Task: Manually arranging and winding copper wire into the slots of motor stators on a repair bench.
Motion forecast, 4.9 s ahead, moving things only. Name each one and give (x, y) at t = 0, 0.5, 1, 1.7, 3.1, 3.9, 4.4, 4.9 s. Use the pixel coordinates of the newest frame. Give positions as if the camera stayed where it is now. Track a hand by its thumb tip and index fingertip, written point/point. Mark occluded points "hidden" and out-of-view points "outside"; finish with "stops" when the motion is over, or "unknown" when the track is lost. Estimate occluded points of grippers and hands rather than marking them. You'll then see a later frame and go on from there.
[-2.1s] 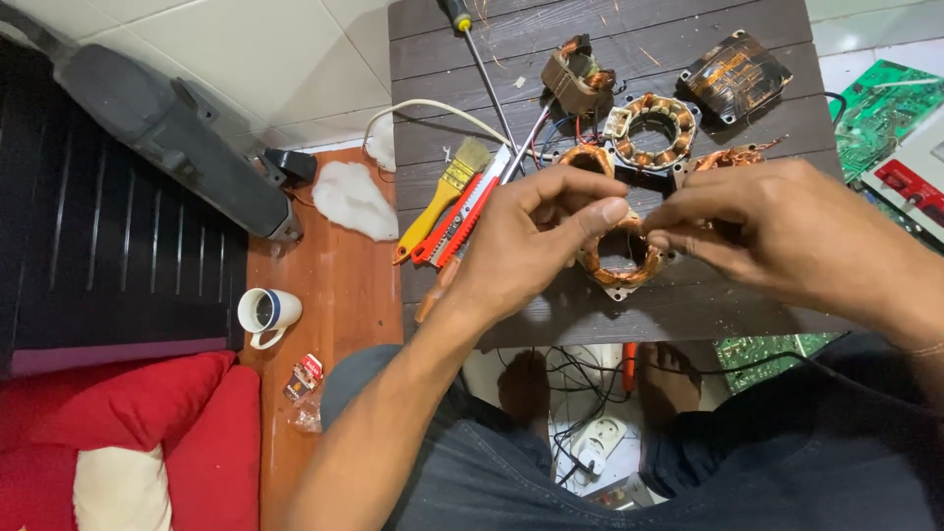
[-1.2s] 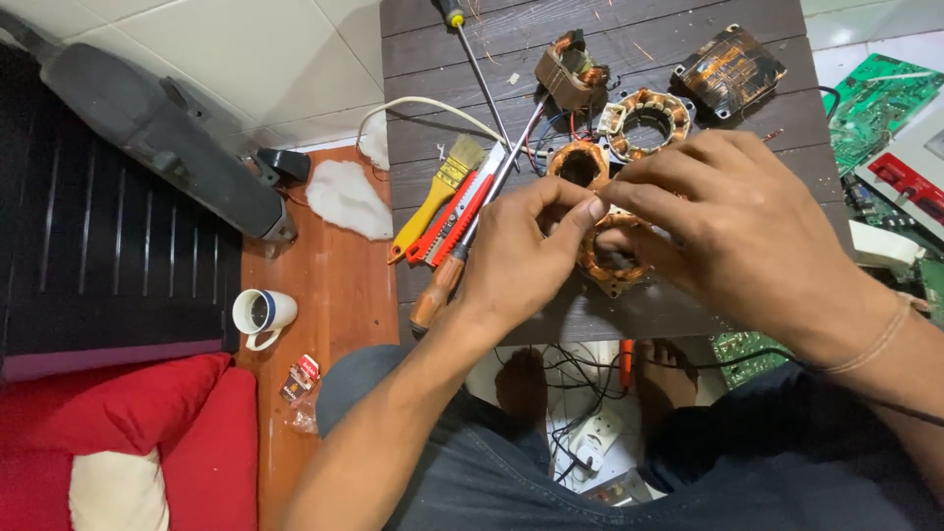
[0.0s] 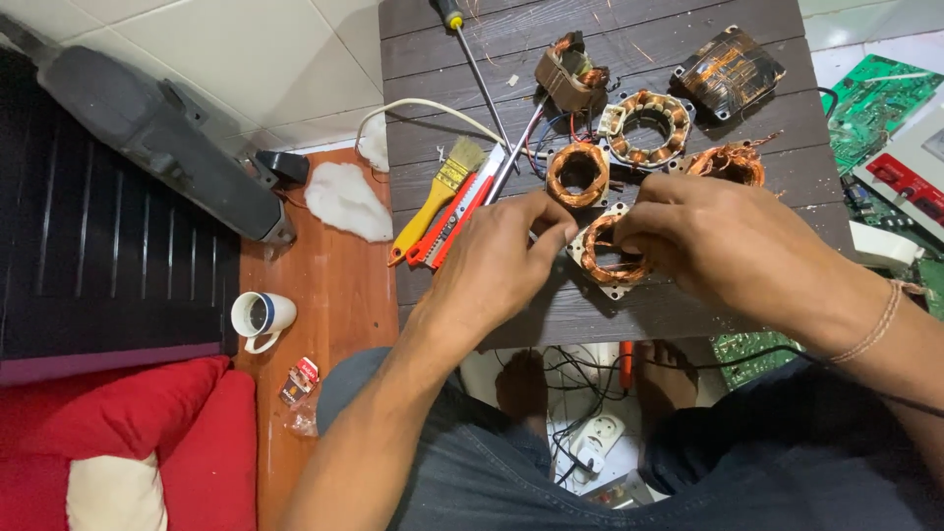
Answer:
thin copper wire strand: (597, 243) (599, 250) hidden hidden hidden hidden (621, 233) (615, 227)
left hand: (568, 226)/(567, 232) (575, 248)/(573, 243) (564, 273)/(553, 276) (565, 276)/(552, 287) (574, 282)/(563, 284) (573, 280)/(561, 282) (604, 241)/(598, 212) (596, 233)/(593, 226)
right hand: (632, 246)/(623, 237) (635, 245)/(642, 236) (628, 247)/(630, 241) (627, 239)/(627, 235) (627, 248)/(627, 245) (632, 275)/(608, 247) (644, 236)/(622, 222) (650, 228)/(602, 195)

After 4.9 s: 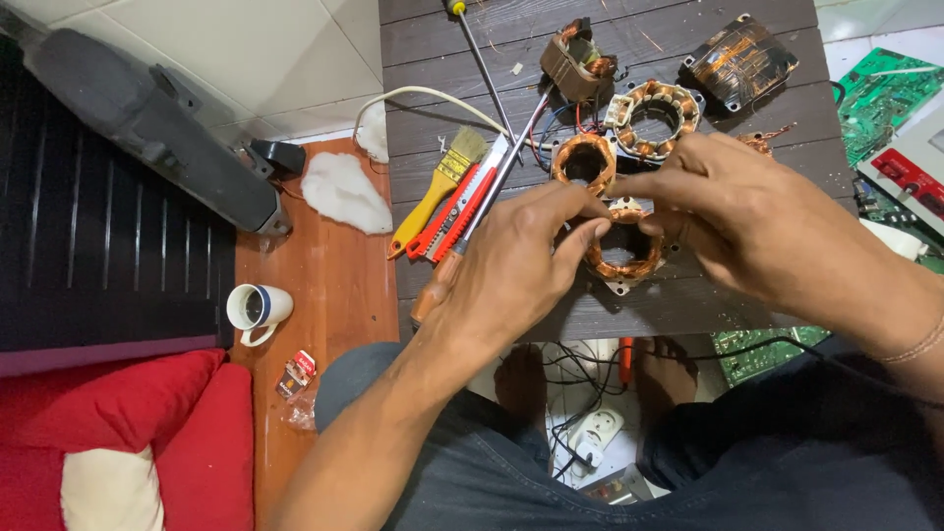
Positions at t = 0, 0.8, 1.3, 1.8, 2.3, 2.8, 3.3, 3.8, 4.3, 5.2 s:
thin copper wire strand: (625, 220) (623, 216) (611, 211) (626, 212) (611, 211) (611, 214) (628, 206) (616, 202) (634, 255) (595, 269)
left hand: (606, 226)/(602, 219) (609, 219)/(608, 218) (593, 212)/(588, 220) (611, 221)/(613, 218) (586, 209)/(580, 219) (587, 211)/(576, 225) (609, 220)/(606, 225) (601, 209)/(594, 223) (587, 231)/(563, 252) (593, 279)/(571, 268)
right hand: (661, 221)/(612, 187) (650, 230)/(645, 208) (637, 219)/(637, 210) (653, 212)/(642, 198) (635, 214)/(639, 209) (628, 215)/(645, 214) (651, 202)/(640, 187) (638, 220)/(627, 187) (647, 227)/(642, 211) (632, 251)/(610, 249)

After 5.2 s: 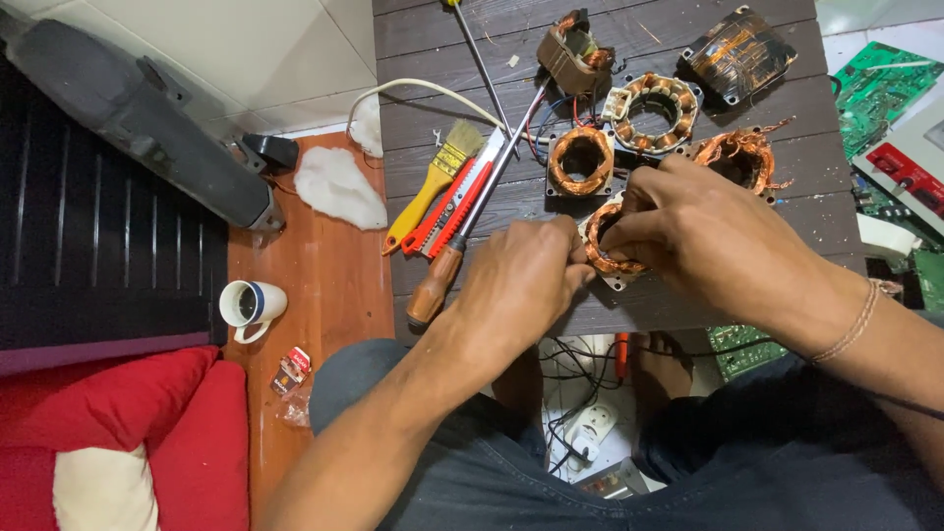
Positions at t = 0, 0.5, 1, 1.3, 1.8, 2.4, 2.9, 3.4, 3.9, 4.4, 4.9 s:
thin copper wire strand: (595, 267) (577, 273) (506, 254) (490, 233) (529, 252) (580, 275) hidden hidden hidden hidden (579, 197)
left hand: (593, 278)/(571, 266) (522, 297)/(521, 300) (422, 253)/(397, 264) (316, 222)/(322, 218) (565, 281)/(554, 248) (544, 303)/(530, 320) (593, 288)/(562, 286) (611, 214)/(621, 252) (593, 205)/(584, 257) (600, 215)/(589, 231) (521, 180)/(576, 220)
right hand: (632, 249)/(610, 247) (627, 241)/(618, 220) (631, 304)/(612, 173) (638, 276)/(610, 199) (642, 279)/(610, 193) (626, 277)/(589, 208) (624, 276)/(590, 210) (623, 273)/(607, 214) (643, 283)/(600, 207) (606, 268)/(591, 236) (628, 224)/(611, 213)

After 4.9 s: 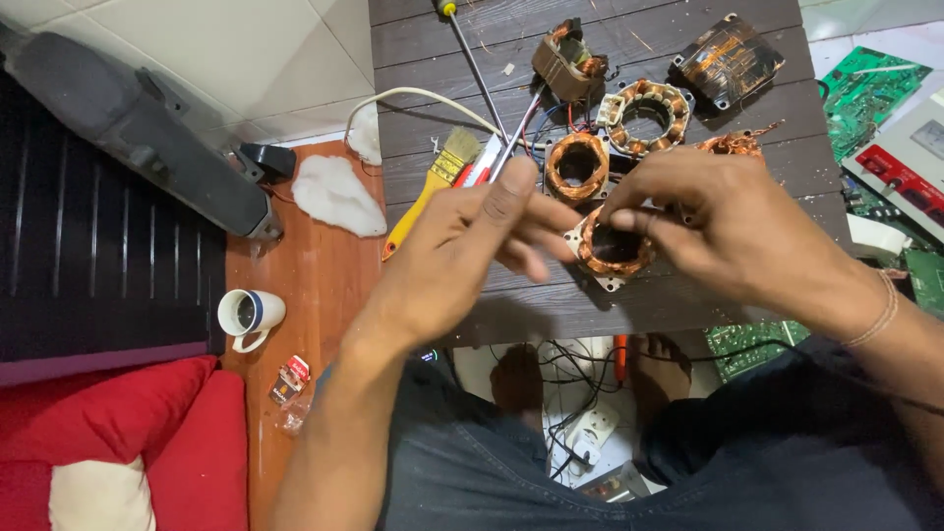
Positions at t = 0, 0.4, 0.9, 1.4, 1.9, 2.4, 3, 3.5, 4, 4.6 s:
thin copper wire strand: (578, 199) (648, 213) (680, 169) (704, 149) (720, 148) (729, 163) (705, 172) (642, 212) (618, 241) (601, 242)
left hand: (524, 183)/(576, 222) (458, 192)/(479, 208) (603, 260)/(595, 249) (601, 252)/(587, 248) (605, 255)/(590, 251) (604, 249)/(589, 250) (599, 240)/(590, 253) (596, 237)/(588, 251) (602, 242)/(591, 251) (596, 245)/(564, 263)
right hand: (625, 225)/(609, 215) (653, 172)/(652, 180) (780, 77)/(772, 81) (829, 44)/(810, 67) (869, 18)/(854, 20) (865, 108)/(854, 95) (802, 93)/(803, 82) (673, 174)/(676, 168) (626, 225)/(627, 214) (607, 238)/(610, 226)

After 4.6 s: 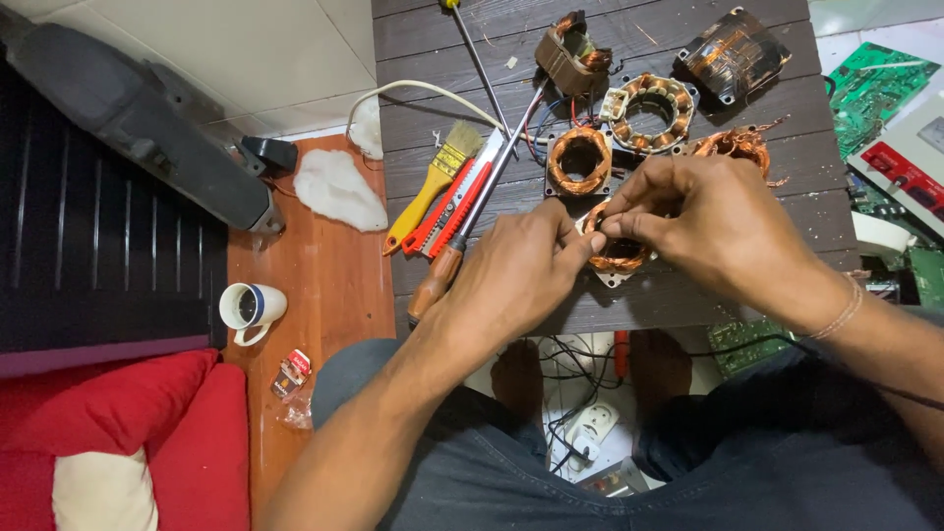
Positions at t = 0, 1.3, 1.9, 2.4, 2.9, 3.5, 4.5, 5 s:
thin copper wire strand: (602, 233) hidden hidden hidden hidden hidden (702, 149) (716, 184)
left hand: (597, 237)/(565, 255) (521, 456)/(520, 454) (539, 305)/(538, 327) (591, 254)/(590, 251) (593, 275)/(602, 254) (581, 266)/(600, 240) (613, 251)/(608, 260) (611, 246)/(602, 262)
right hand: (608, 230)/(611, 217) (629, 240)/(603, 201) (612, 285)/(581, 279) (611, 227)/(587, 246) (622, 212)/(601, 241) (644, 211)/(615, 220) (792, 29)/(793, 50) (821, 119)/(818, 81)

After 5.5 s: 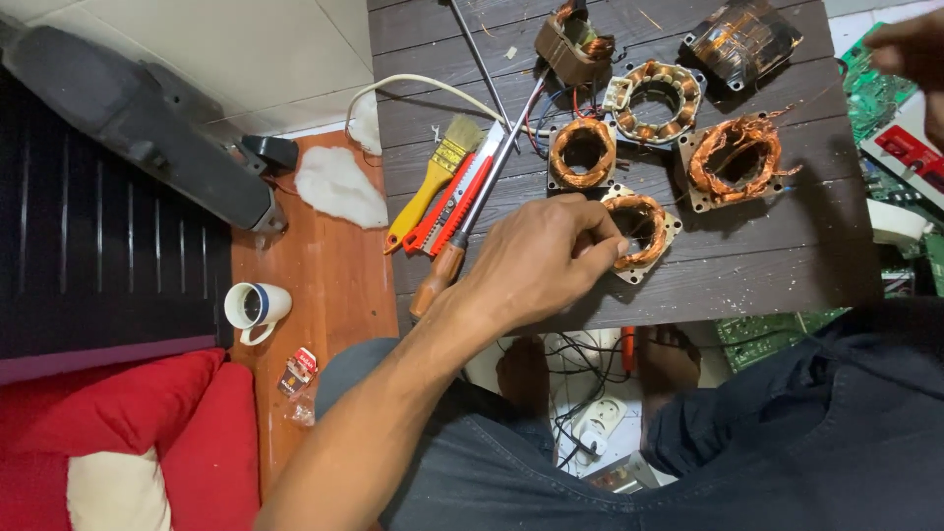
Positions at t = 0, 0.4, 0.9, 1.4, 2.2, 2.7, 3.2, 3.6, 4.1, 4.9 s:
thin copper wire strand: (745, 145) (684, 187) (689, 148) (627, 220) (619, 221) (617, 224) (616, 223) (611, 225) (614, 257) (619, 307)
left hand: (622, 245)/(610, 258) (610, 246)/(604, 255) (613, 228)/(597, 245) (608, 210)/(602, 218) (604, 207)/(597, 220) (602, 208)/(589, 222) (602, 207)/(583, 222) (601, 207)/(583, 222) (600, 220)/(575, 232) (602, 347)/(599, 356)
right hand: (911, 125)/(869, 39) (732, 99)/(731, 93) (765, 62)/(766, 54) (658, 233)/(639, 228) (650, 237)/(631, 230) (670, 231)/(627, 214) (646, 231)/(623, 218) (639, 233)/(617, 211) (644, 243)/(610, 213) (633, 258)/(620, 253)

